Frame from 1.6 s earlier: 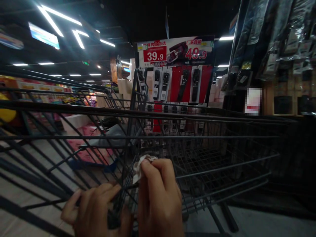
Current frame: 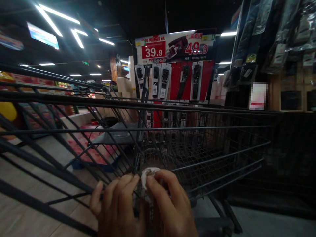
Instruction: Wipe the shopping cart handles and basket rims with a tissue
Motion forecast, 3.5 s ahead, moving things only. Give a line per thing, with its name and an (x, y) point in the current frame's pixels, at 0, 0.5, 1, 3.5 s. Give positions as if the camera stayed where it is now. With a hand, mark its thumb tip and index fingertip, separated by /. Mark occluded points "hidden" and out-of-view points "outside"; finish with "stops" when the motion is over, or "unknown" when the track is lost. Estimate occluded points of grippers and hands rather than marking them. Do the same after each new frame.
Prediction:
crumpled white tissue: (149, 179) (190, 169) (139, 148) (233, 126)
left hand: (139, 194)/(138, 181) (137, 198)/(140, 181) (142, 201)/(138, 181) unknown
right hand: (154, 190)/(146, 178) (194, 174)/(186, 168) (141, 172)/(131, 163) (234, 131)/(235, 119)

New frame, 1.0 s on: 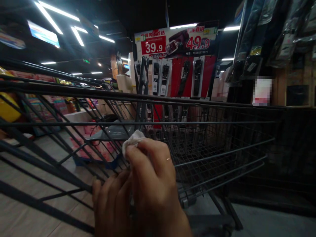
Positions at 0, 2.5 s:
crumpled white tissue: (133, 143) (234, 122)
right hand: (135, 168)/(126, 159) (236, 127)/(237, 114)

